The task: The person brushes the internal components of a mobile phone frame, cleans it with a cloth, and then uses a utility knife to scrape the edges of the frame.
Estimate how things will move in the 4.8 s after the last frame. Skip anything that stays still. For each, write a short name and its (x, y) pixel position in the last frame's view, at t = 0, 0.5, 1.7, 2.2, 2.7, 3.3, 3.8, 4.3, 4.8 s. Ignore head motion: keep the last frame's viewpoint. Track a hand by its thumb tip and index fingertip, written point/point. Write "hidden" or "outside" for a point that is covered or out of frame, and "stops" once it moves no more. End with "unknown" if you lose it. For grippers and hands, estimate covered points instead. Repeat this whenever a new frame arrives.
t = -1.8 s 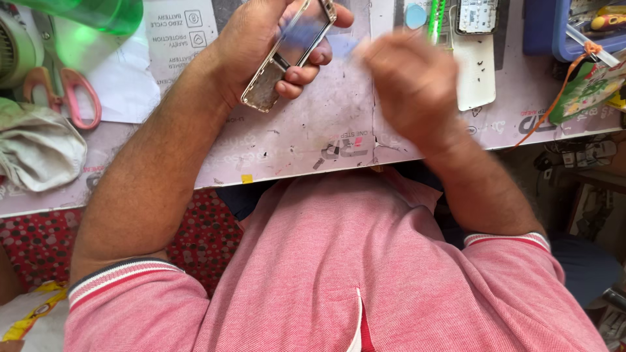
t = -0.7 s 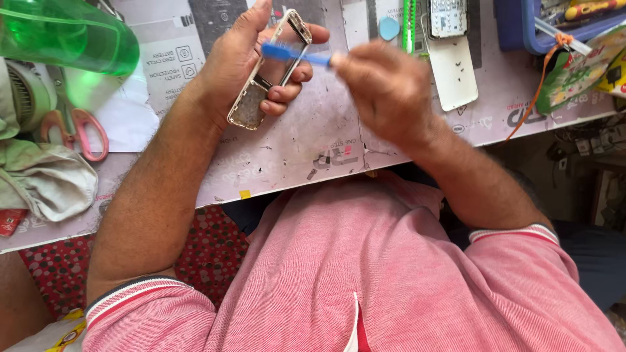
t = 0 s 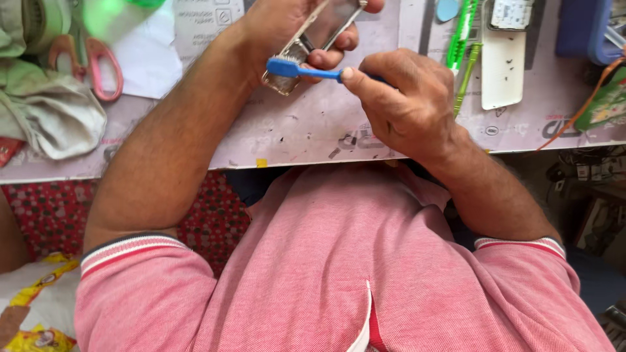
mobile phone front frame: (312, 39) (317, 38) (307, 42) (290, 32) (346, 8) (345, 28) (341, 20) (342, 28) (340, 30)
blue toothbrush: (344, 76) (344, 79) (345, 81) (380, 70) (437, 26) (442, 21) (439, 53) (412, 63) (449, 43)
left hand: outside/(367, 10) outside/(367, 14) (322, 4)/(334, 36) outside/(323, 10) outside (364, 24)/outside (359, 14)/outside (363, 22)/(377, 5) (361, 26)/(375, 10)
right hand: (358, 76)/(350, 70) (363, 79)/(351, 76) (370, 89)/(356, 85) (374, 79)/(383, 57) (392, 42)/(401, 17) (435, 49)/(436, 20) (432, 68)/(439, 39) (424, 70)/(418, 43) (436, 64)/(432, 38)

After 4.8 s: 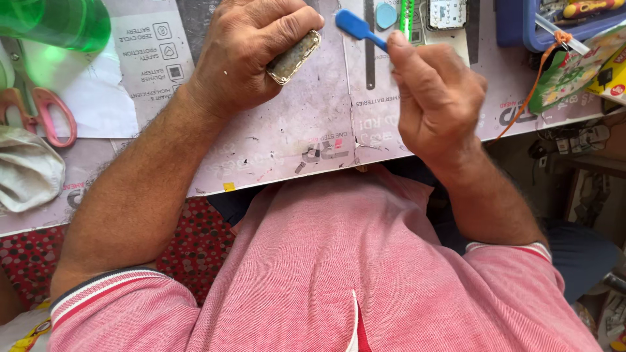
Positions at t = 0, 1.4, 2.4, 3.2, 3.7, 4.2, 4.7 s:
mobile phone front frame: (286, 50) (286, 45) (287, 53) (289, 53) (295, 54) outside (244, 24)
blue toothbrush: (393, 50) (358, 67) (368, 55) (362, 67) (373, 47) (388, 10) (331, 78)
left hand: (307, 42)/(315, 27) (310, 34)/(315, 16) (315, 40)/(317, 21) (309, 45)/(317, 27) (312, 46)/(322, 19) outside outside
right hand: (386, 70)/(374, 49) (371, 72)/(355, 51) (369, 69)/(350, 57) (382, 71)/(365, 57) (341, 66)/(355, 18) (342, 22)/outside (336, 85)/(330, 58)

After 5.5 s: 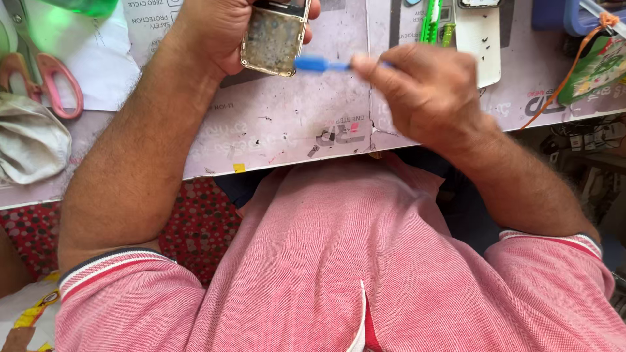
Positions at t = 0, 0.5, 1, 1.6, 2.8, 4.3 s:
mobile phone front frame: (278, 18) (284, 33) (281, 37) (278, 35) (281, 36) (284, 28)
blue toothbrush: (358, 66) (352, 70) (343, 76) (344, 68) (364, 55) (328, 73)
left hand: outside (296, 4)/(301, 21) (299, 13)/(287, 36) (299, 7)/(296, 34) outside/(307, 23) outside/(309, 8)
right hand: (368, 79)/(346, 67) (362, 72)/(339, 58) (365, 70)/(333, 62) (359, 76)/(332, 69) (366, 71)/(340, 58) (351, 71)/(318, 65)

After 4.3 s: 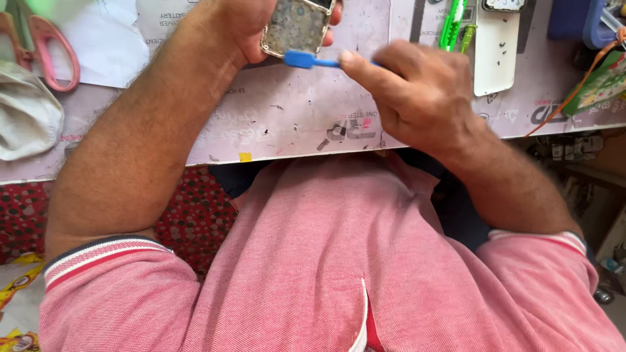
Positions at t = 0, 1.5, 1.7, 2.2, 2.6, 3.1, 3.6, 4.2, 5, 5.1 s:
mobile phone front frame: (301, 14) outside outside (296, 5) (295, 8) stops
blue toothbrush: (350, 65) (353, 0) (349, 4) (363, 57) (365, 61) (342, 52) (368, 38) (394, 34) (366, 64) (369, 54)
right hand: (372, 65)/(343, 55) (366, 36)/(343, 18) (360, 42)/(337, 22) (367, 59)/(348, 41) (366, 60)/(344, 47) (369, 62)/(343, 50) (379, 51)/(353, 39) (397, 50)/(379, 31) (392, 57)/(365, 49) (391, 48)/(369, 38)

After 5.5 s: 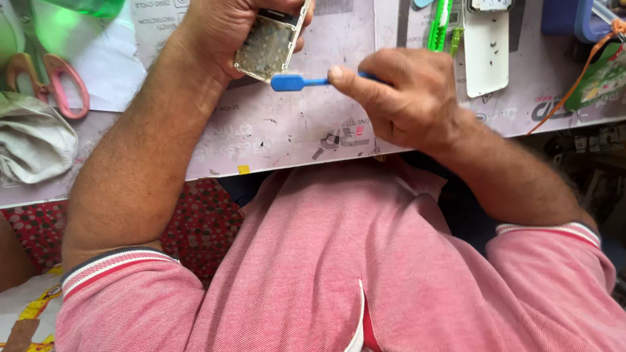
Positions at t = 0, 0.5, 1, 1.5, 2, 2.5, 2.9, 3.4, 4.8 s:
mobile phone front frame: (277, 23) (281, 27) (283, 35) (285, 30) (289, 30) (294, 43) (296, 42) (302, 55) (298, 63)
blue toothbrush: (338, 80) (338, 72) (334, 73) (339, 53) (362, 39) (366, 46) outside (394, 29) (366, 54)
left hand: outside/(298, 5) outside/(300, 7) (315, 7)/(310, 12) (322, 7)/(319, 11) (328, 8)/(325, 11) (324, 1)/(314, 27) (329, 2)/(310, 37) (335, 25)/(310, 54) (337, 39)/(334, 43)
right hand: (362, 63)/(342, 54) (359, 62)/(340, 54) (353, 57)/(337, 52) (333, 58)/(322, 62) (349, 42)/(343, 42) (369, 31)/(358, 36) (412, 6)/(401, 12) (410, 40)/(391, 48) (403, 41)/(381, 48)

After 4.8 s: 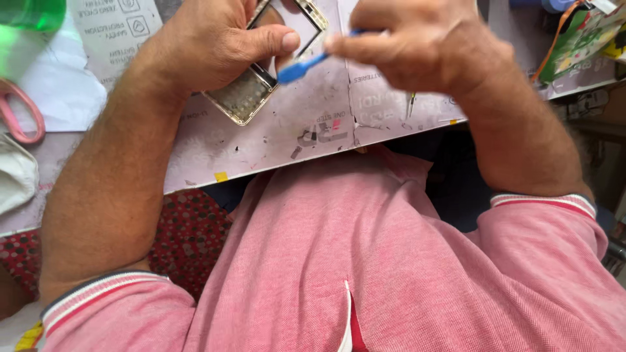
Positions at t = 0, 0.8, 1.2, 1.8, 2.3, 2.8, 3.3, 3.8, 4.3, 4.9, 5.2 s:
mobile phone front frame: (266, 65) (269, 61) (264, 67) (268, 63) (263, 54) (261, 48) (269, 49) (266, 44) (259, 42) (253, 37) (252, 37)
blue toothbrush: (336, 49) (339, 55) (383, 9) outside outside (356, 23) (354, 16) outside (353, 16) (319, 7) (301, 18)
left hand: (303, 36)/(302, 41) (302, 37)/(296, 50) (301, 43)/(303, 43) (295, 51)/(307, 25) (279, 43)/outside (282, 37)/(301, 8) (280, 37)/(308, 6) (287, 29)/outside (277, 29)/outside outside/(295, 6) outside
right hand: (373, 32)/(351, 41) (374, 31)/(358, 40) (404, 20)/(382, 29) (383, 14)/(370, 8) (356, 20)/(346, 1) (354, 22)/outside (359, 25)/(349, 3) (353, 17)/outside (352, 18)/outside (340, 23)/(328, 4) (327, 21)/outside

